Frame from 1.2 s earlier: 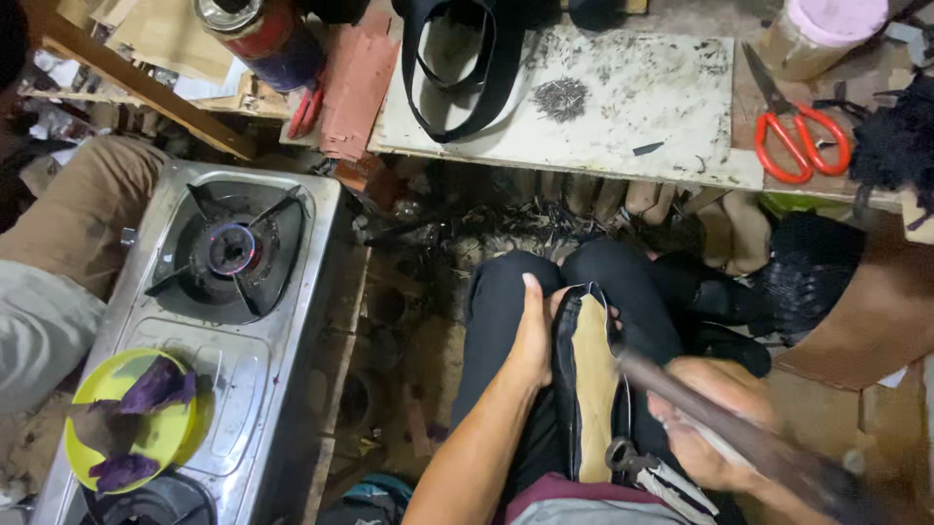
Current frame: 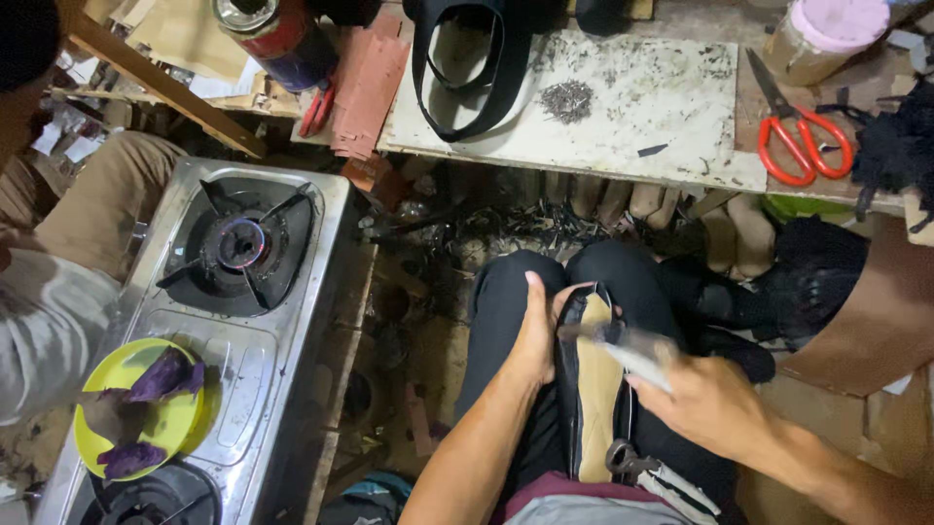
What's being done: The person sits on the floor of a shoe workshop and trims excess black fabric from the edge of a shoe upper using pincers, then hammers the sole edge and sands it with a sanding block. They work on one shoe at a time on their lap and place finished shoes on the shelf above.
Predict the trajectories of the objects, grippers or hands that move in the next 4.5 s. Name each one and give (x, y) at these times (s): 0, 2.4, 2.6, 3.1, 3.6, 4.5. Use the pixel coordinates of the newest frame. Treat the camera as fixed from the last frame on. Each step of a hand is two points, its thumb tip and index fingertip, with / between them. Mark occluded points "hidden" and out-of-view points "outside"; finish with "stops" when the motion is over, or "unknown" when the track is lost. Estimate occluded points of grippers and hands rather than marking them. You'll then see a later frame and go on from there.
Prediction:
black shoe on wooden last: (594, 385) (601, 354) (606, 387) (609, 394) (615, 413) (656, 412)
hammer with white-wrapped handle: (630, 357) (703, 143) stops
pincers with white-wrapped handles: (652, 475) hidden (637, 476) (690, 451) (679, 417) (699, 413)
left hand: (525, 272)/(602, 289) outside/(672, 521) (603, 260)/(584, 248) (606, 297)/(585, 282) (616, 367)/(611, 315) (660, 420)/(655, 365)
right hand: (636, 393)/(635, 348) (646, 472)/(635, 408) (649, 475)/(643, 445) (680, 472)/(657, 413) (683, 449)/(665, 438) (714, 447)/(686, 386)

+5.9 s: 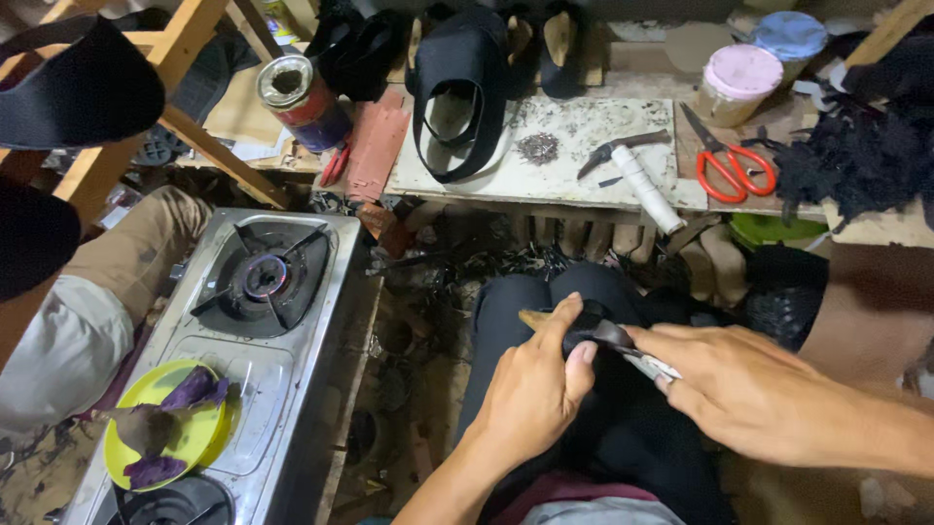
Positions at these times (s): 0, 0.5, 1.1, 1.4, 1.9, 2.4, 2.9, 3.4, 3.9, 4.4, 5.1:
black shoe on wooden last: (579, 330) (569, 320) (564, 334) (560, 342) (565, 354) (562, 335) (562, 339) (558, 344) (555, 349) (556, 359) (556, 367)
pincers with white-wrapped handles: (639, 360) (602, 348) (590, 374) (590, 378) (613, 397) (598, 363) (590, 374) (587, 389) (580, 405) (578, 423) (586, 456)
left hand: (586, 348)/(570, 300) (560, 323)/(561, 288) (543, 344)/(548, 301) (540, 358)/(548, 316) (562, 381)/(555, 329) (557, 370)/(558, 317) (546, 360)/(546, 319) (537, 374)/(536, 333) (537, 384)/(537, 343) (536, 400)/(536, 356) (537, 424)/(537, 380)
right hand: (671, 395)/(624, 340) (614, 367)/(588, 307) (604, 397)/(581, 338) (604, 398)/(584, 341) (623, 422)/(612, 421) (626, 386)/(580, 336) (614, 390)/(582, 340) (600, 405)/(577, 355) (591, 435)/(566, 380) (588, 444)/(572, 389) (596, 481)/(585, 485)

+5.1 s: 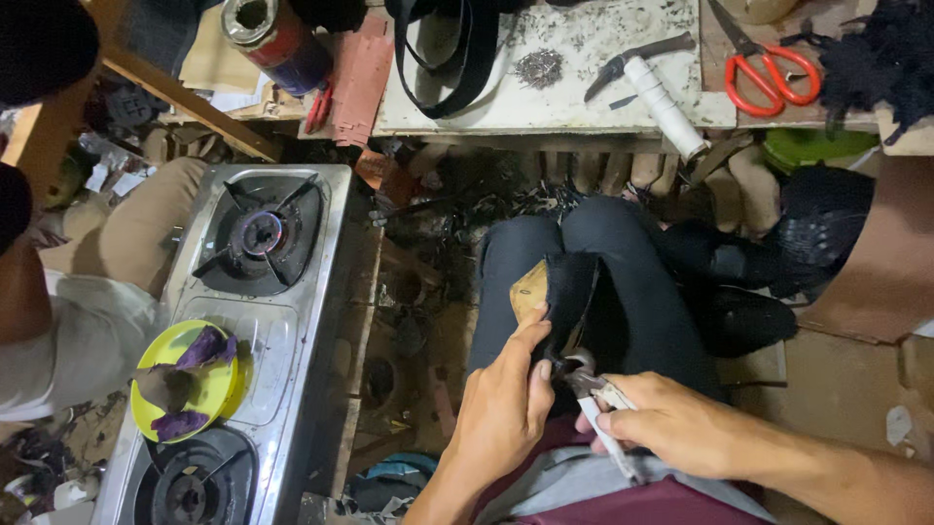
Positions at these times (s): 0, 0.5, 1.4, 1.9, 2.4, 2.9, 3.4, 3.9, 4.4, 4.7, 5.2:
black shoe on wooden last: (560, 309) (550, 305) (549, 295) (537, 294) (526, 359) (573, 323) (580, 319) (588, 331) (586, 321) stops
hammer with white-wrapped handle: (657, 98) (657, 98) (657, 98) (657, 98) (657, 98) (657, 98) (836, 56) (837, 286) (757, 194) (762, 142) (646, 216)
pincers with white-wrapped handles: (595, 400) (583, 390) (563, 378) (617, 361) (653, 203) (704, 132) (754, 65) stops
left hand: (543, 369)/(542, 324) (523, 351)/(525, 321) (516, 349)/(513, 320) (484, 327)/(497, 309) (467, 312)/(480, 313) (539, 235)/(554, 242) (572, 221)/(586, 235) (573, 235)/(584, 243) (540, 213)/(589, 232) stops
right hand: (608, 422)/(597, 425) (579, 408)/(577, 420) (573, 400)/(588, 397) (577, 357)/(559, 342) (653, 229)/(663, 234) (681, 71)/(718, 35) (762, 156)/(806, 75) (777, 325)/(754, 295) (697, 218)/(662, 238) (702, 198)/(695, 185) (656, 238)/(667, 215)

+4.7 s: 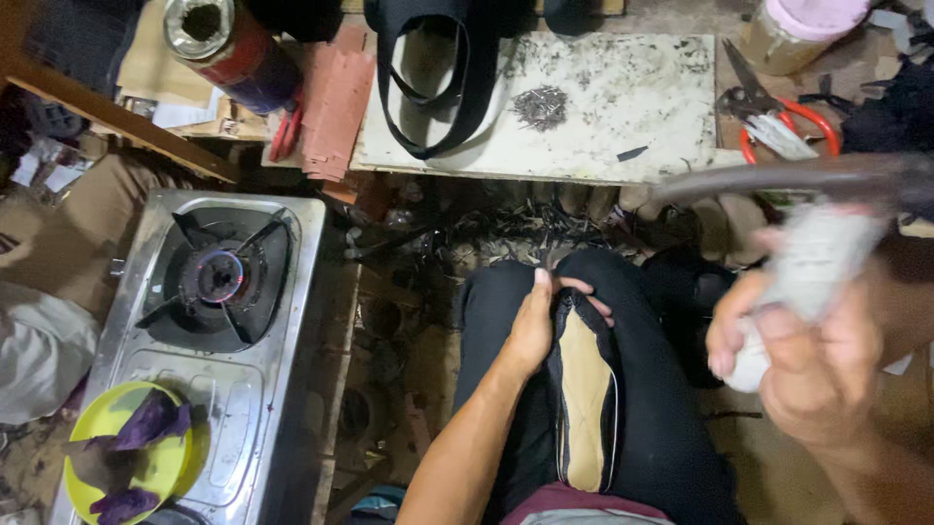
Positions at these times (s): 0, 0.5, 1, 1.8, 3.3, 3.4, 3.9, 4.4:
black shoe on wooden last: (584, 391) (581, 387) (582, 394) (572, 438) (598, 386) (597, 396) (585, 425) (610, 449)
hammer with white-wrapped handle: (810, 262) (657, 296) (667, 332) (718, 392) (700, 173) stops
left hand: (536, 270)/(586, 292) (540, 268)/(591, 288) (541, 269)/(589, 288) (528, 353)/(576, 368) (506, 280)/(567, 260) (507, 289)/(566, 271) (510, 306)/(556, 311) (619, 500)/(592, 371)
right hand: (733, 309)/(720, 282) (665, 317)/(675, 289) (669, 368)/(676, 339) (700, 427)/(676, 373) (640, 467)/(646, 398) (636, 478)/(646, 412) outside (621, 463)/(603, 365)

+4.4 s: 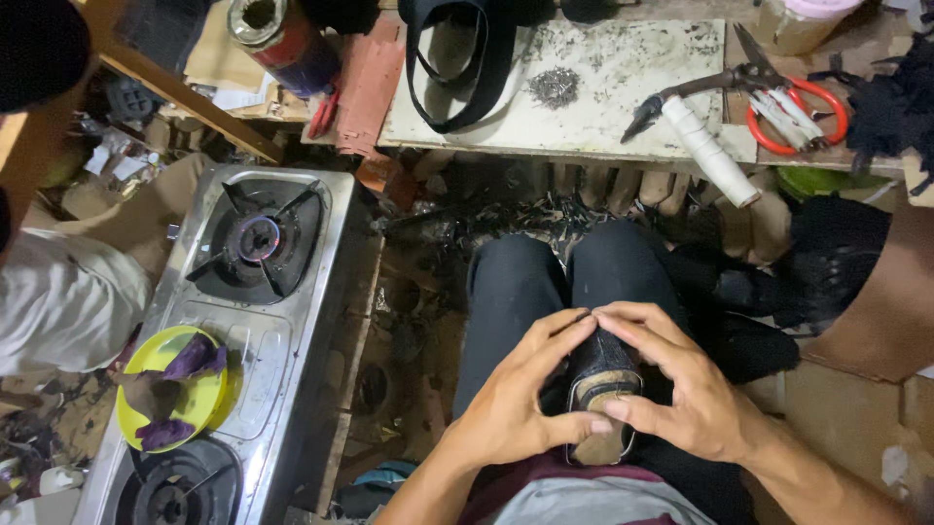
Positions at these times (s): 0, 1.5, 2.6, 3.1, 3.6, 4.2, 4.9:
black shoe on wooden last: (601, 391) (598, 374) (614, 387) (599, 383) (601, 388) (636, 368) (306, 238)
pincers with white-wrapped handles: (778, 108) (764, 98) (667, 379) (645, 371) (666, 386) (715, 399) (667, 365)
left hand: (606, 435)/(587, 317) (605, 347)/(587, 277) (619, 366)/(598, 281) (603, 353)/(587, 277) (580, 300)/(606, 300) (611, 455)/(606, 370) (348, 319)/(302, 262)
right hand: (612, 407)/(600, 317) (750, 118)/(782, 85) (682, 396)/(649, 369) (639, 371)/(622, 367) (658, 403)/(640, 385) (712, 406)/(689, 385) (668, 380)/(655, 359)

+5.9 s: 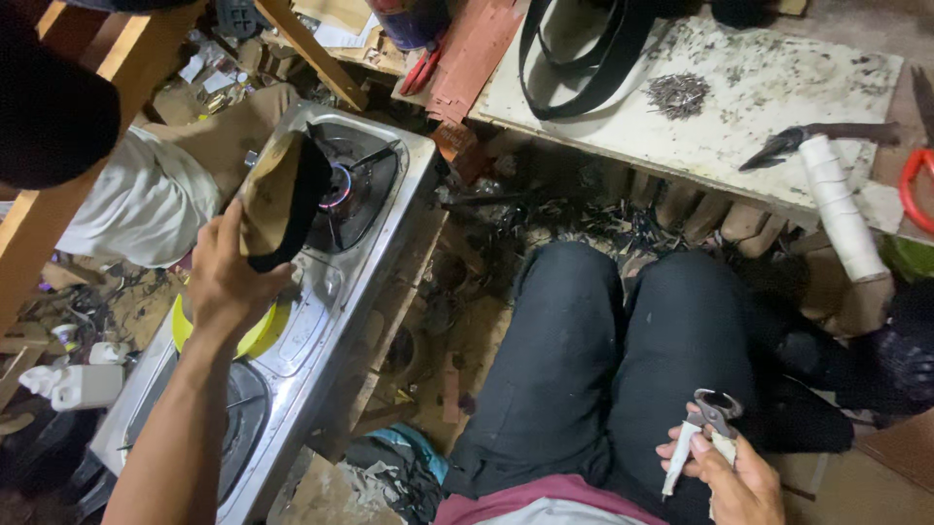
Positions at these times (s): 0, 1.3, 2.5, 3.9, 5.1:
black shoe on wooden last: (283, 198) (647, 332) (663, 323) (666, 326) (645, 326)
pincers with white-wrapped handles: (705, 430) (606, 411) (658, 389) (690, 392) (666, 374)
left hand: (288, 266)/(239, 198) (574, 387)/(599, 345) (612, 369)/(636, 330) (644, 343)/(658, 295) (587, 368)/(593, 314)
right hand: (703, 440)/(692, 415) (628, 452)/(615, 392) (665, 422)/(652, 360) (690, 412)/(691, 386) (667, 401)/(678, 390)

